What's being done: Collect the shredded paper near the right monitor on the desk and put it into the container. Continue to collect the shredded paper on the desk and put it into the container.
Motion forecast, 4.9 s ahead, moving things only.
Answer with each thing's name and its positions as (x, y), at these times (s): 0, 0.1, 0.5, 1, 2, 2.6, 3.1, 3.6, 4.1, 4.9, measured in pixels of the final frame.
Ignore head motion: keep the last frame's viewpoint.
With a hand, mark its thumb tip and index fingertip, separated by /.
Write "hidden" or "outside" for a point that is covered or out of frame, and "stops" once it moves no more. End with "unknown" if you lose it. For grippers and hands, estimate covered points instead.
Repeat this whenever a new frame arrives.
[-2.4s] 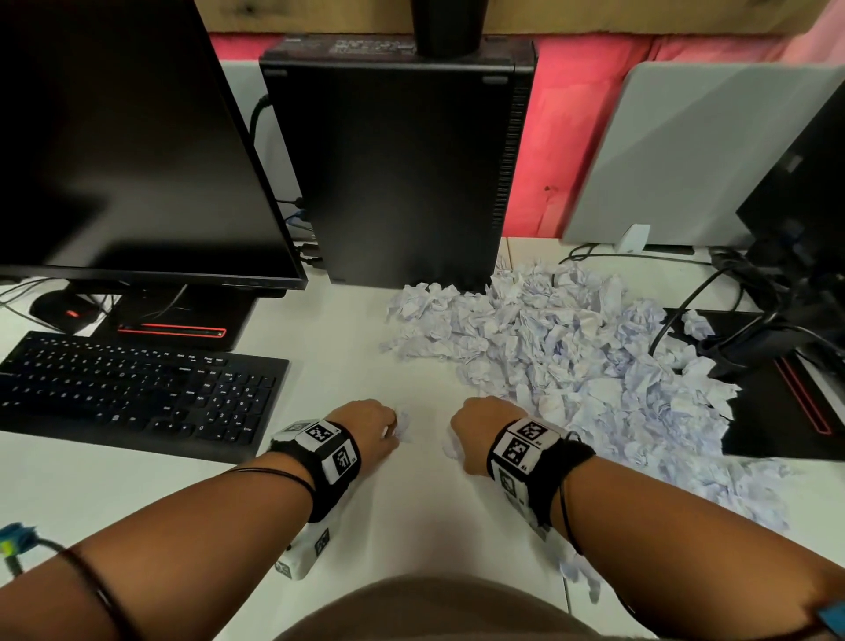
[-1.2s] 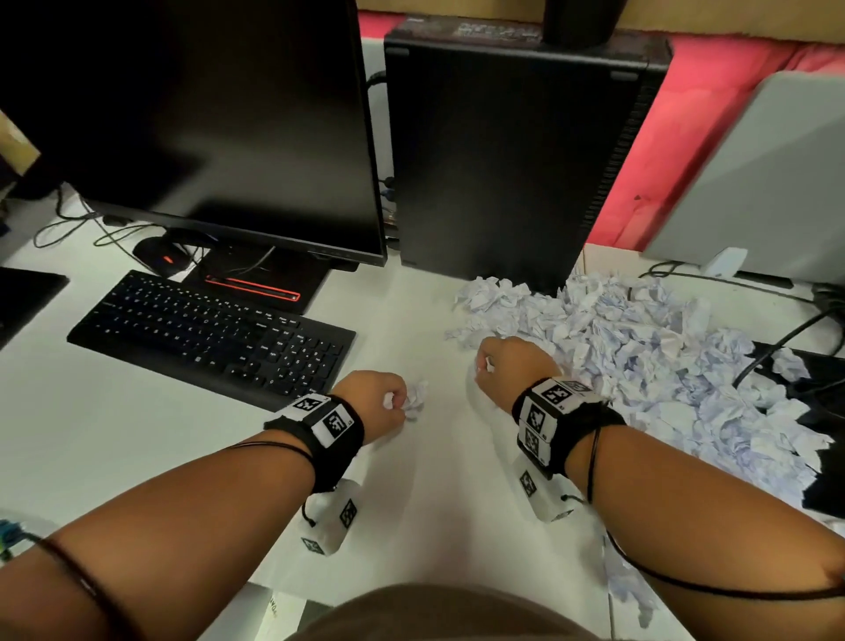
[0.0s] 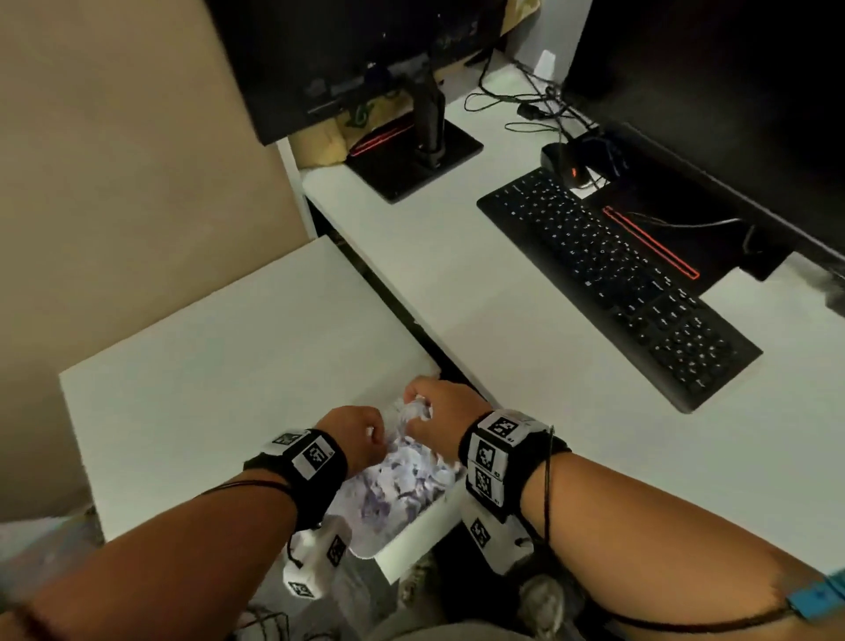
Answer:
handful of shredded white paper: (375, 434) (374, 446) (388, 459) hidden hidden hidden hidden hidden hidden hidden
left hand: (382, 446)/(376, 442) (376, 455)/(370, 453) (383, 457)/(383, 451) (416, 400)/(425, 376) outside outside outside outside outside outside
right hand: (408, 421)/(407, 402) (399, 427)/(405, 413) (396, 418)/(409, 407) (440, 406)/(442, 393) outside outside outside outside outside outside

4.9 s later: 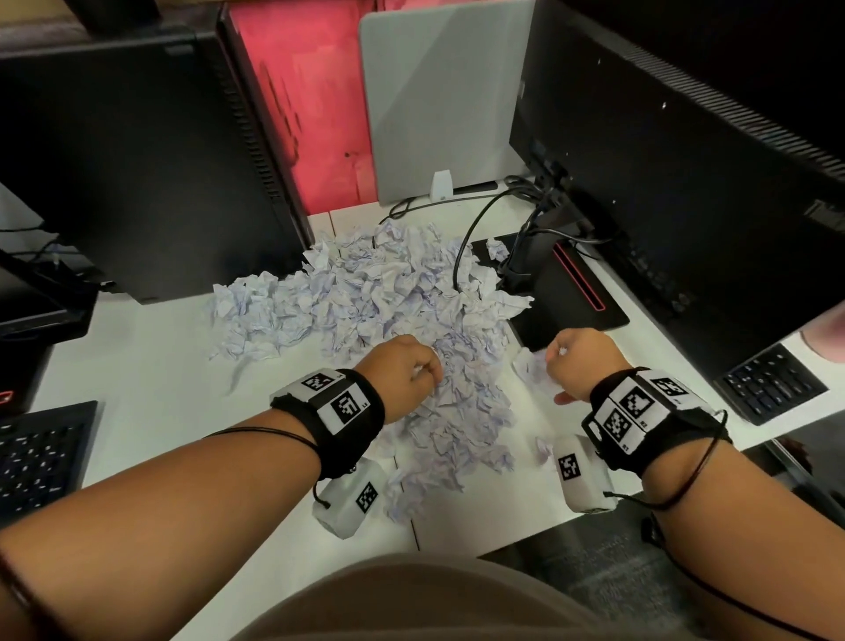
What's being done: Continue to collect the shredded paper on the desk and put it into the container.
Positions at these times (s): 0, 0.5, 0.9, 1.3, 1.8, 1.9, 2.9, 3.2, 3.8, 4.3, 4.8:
handful of shredded white paper: (422, 373) (417, 376) (411, 369) (429, 356) (349, 353) (329, 358) (298, 443) (285, 456) (41, 573) outside outside
handful of shredded white paper: (539, 366) (526, 367) (522, 364) (470, 350) (412, 386) (386, 419) (382, 470) (370, 489) (170, 495) outside outside
left hand: (429, 373)/(439, 382) (425, 386)/(429, 376) (412, 373)/(422, 374) (458, 382)/(456, 331) (369, 354)/(359, 352) (343, 363)/(341, 355) (302, 472)/(294, 438) (288, 484)/(286, 443) (52, 584)/(60, 563) outside outside
right hand: (554, 358)/(545, 363) (521, 383)/(533, 362) (517, 380)/(533, 372) (462, 367)/(460, 356) (409, 400)/(395, 391) (384, 439)/(372, 420) (382, 464)/(371, 462) (384, 503)/(373, 481) (172, 492)/(180, 483) outside outside

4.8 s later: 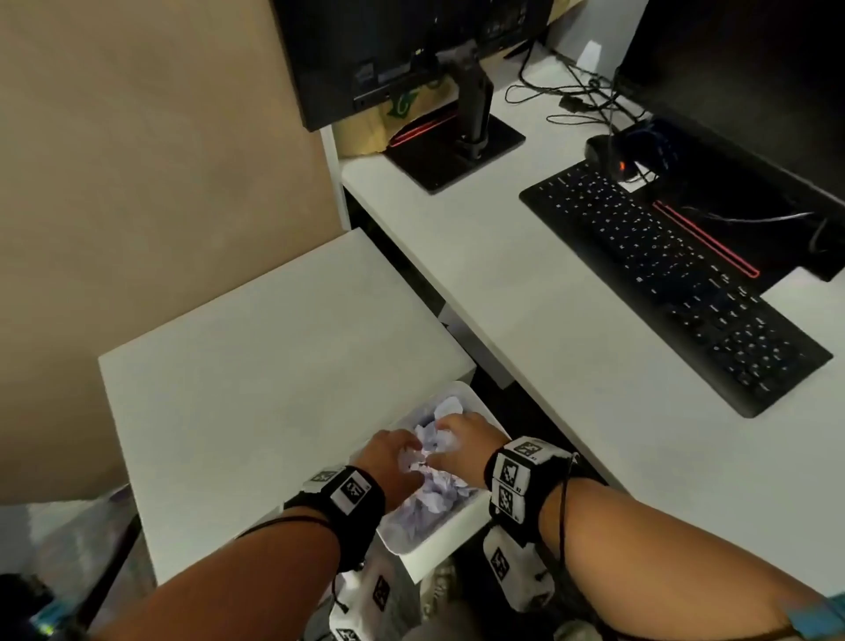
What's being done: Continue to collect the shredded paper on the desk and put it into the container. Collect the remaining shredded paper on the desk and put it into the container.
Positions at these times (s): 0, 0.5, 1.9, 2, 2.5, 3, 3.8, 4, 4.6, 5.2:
handful of shredded white paper: (413, 460) (433, 414) hidden hidden hidden hidden hidden hidden hidden hidden
handful of shredded white paper: (441, 440) (471, 412) hidden hidden hidden hidden hidden hidden hidden hidden
left hand: (423, 472)/(420, 451) (448, 406)/(439, 400) outside outside outside outside outside outside outside outside
right hand: (434, 450)/(441, 429) (471, 422)/(461, 403) outside outside outside outside outside outside outside outside

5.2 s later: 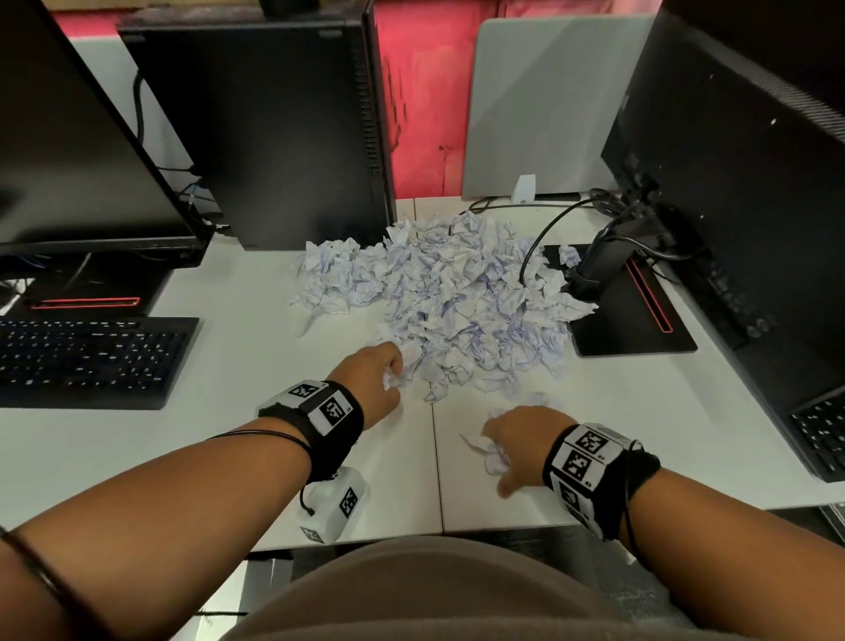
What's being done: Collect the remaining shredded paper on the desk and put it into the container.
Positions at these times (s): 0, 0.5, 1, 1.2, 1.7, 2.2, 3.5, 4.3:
handful of shredded white paper: (393, 377) (379, 366) (380, 373) (372, 396) (381, 392) (374, 418) (352, 408) (120, 503)
handful of shredded white paper: (491, 453) (522, 367) (512, 396) (500, 386) (464, 399) (443, 427) (407, 370) (212, 425)
left hand: (395, 387)/(398, 377) (374, 372)/(392, 355) (389, 389)/(391, 351) (385, 411)/(385, 381) (388, 410)/(396, 355) (386, 428)/(382, 412) (368, 408)/(358, 406) (151, 496)/(138, 501)
right hand: (494, 489)/(491, 442) (526, 380)/(512, 342) (520, 404)/(514, 387) (511, 394)/(492, 356) (445, 410)/(457, 381) (449, 431)/(451, 416) (408, 373)/(396, 331) (210, 433)/(210, 419)

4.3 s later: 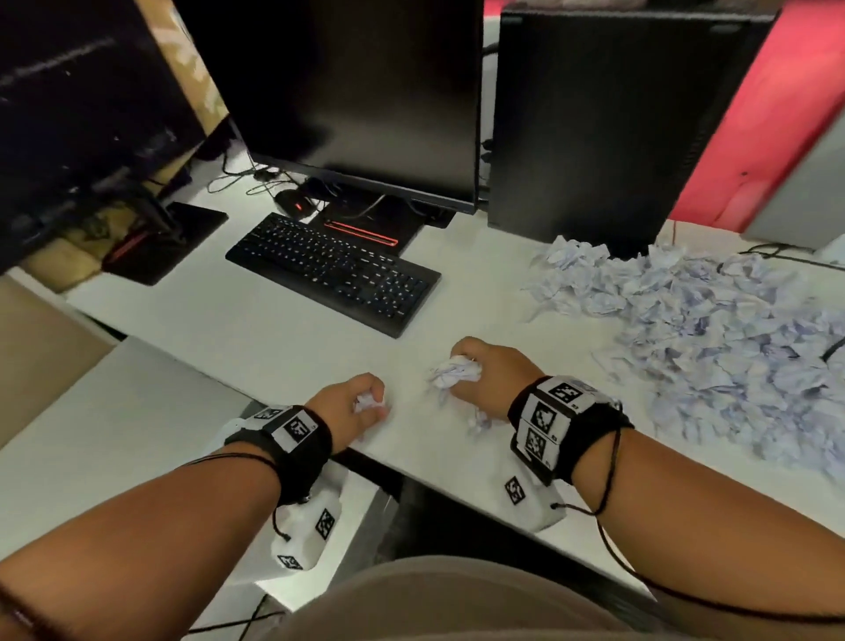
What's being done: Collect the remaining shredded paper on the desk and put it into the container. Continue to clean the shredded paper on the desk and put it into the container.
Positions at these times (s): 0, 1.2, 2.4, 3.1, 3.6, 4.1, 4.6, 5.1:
handful of shredded white paper: (368, 402) (194, 497) hidden hidden hidden hidden hidden hidden
handful of shredded white paper: (456, 373) (209, 462) hidden hidden hidden hidden hidden hidden
handful of shredded white paper: hidden hidden hidden hidden (656, 421) (686, 392) (693, 422) (661, 411)
handful of shredded white paper: hidden hidden hidden hidden (702, 421) (782, 442) (809, 440) (803, 421)
left hand: (387, 407)/(381, 407) (190, 513)/(205, 479) (239, 375)/(255, 354) (583, 376)/(592, 365) (663, 446)/(669, 418) (700, 399)/(686, 394) (699, 436)/(699, 417) (689, 389)/(666, 390)
right hand: (454, 380)/(453, 367) (192, 440)/(215, 446) (255, 397)/(261, 383) (699, 405)/(689, 391) (694, 428)/(695, 419) (750, 447)/(774, 437) (773, 410)/(815, 455) (817, 427)/(783, 396)

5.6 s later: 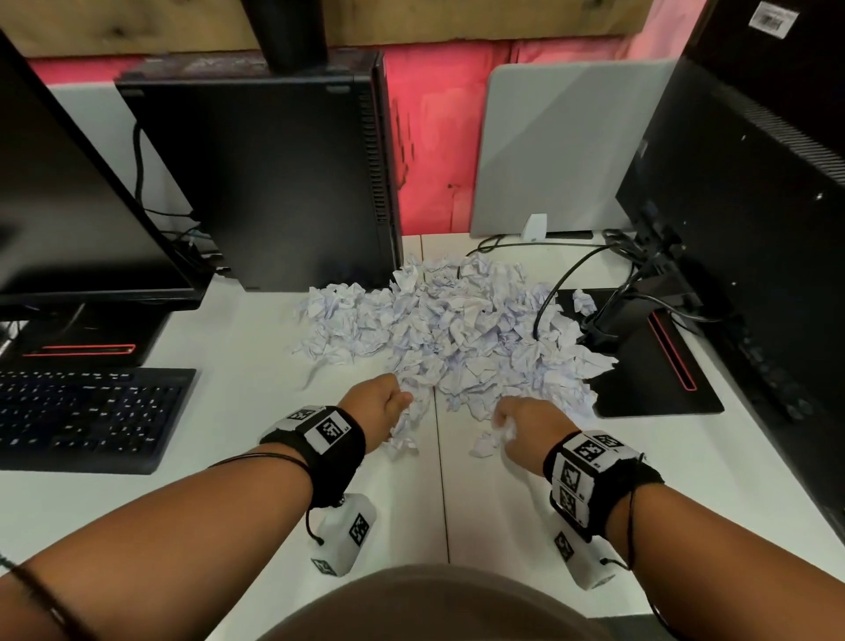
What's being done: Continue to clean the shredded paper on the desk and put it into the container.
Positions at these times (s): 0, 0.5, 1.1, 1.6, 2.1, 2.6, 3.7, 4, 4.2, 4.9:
handful of shredded white paper: (405, 426) (359, 425) (361, 418) (369, 412) (333, 424) (302, 391) (302, 418) (309, 435) (307, 442) (187, 469)
handful of shredded white paper: (496, 436) (482, 452) (485, 449) (487, 448) (413, 421) (418, 441) (409, 431) (386, 419) (388, 431) (288, 439)
left hand: (407, 390)/(393, 405) (366, 394)/(350, 403) (362, 416)/(372, 411) (378, 424)/(380, 389) (351, 431)/(326, 435) (321, 397)/(295, 410) (302, 428)/(304, 417) (300, 443)/(326, 391) (298, 446)/(318, 413) (188, 478)/(212, 455)
right hand: (514, 433)/(496, 420) (481, 461)/(478, 440) (474, 463)/(477, 442) (475, 462)/(478, 444) (425, 433)/(399, 411) (410, 453)/(409, 435) (413, 443)/(397, 424) (404, 446)/(372, 393) (411, 452)/(393, 435) (291, 451)/(283, 430)

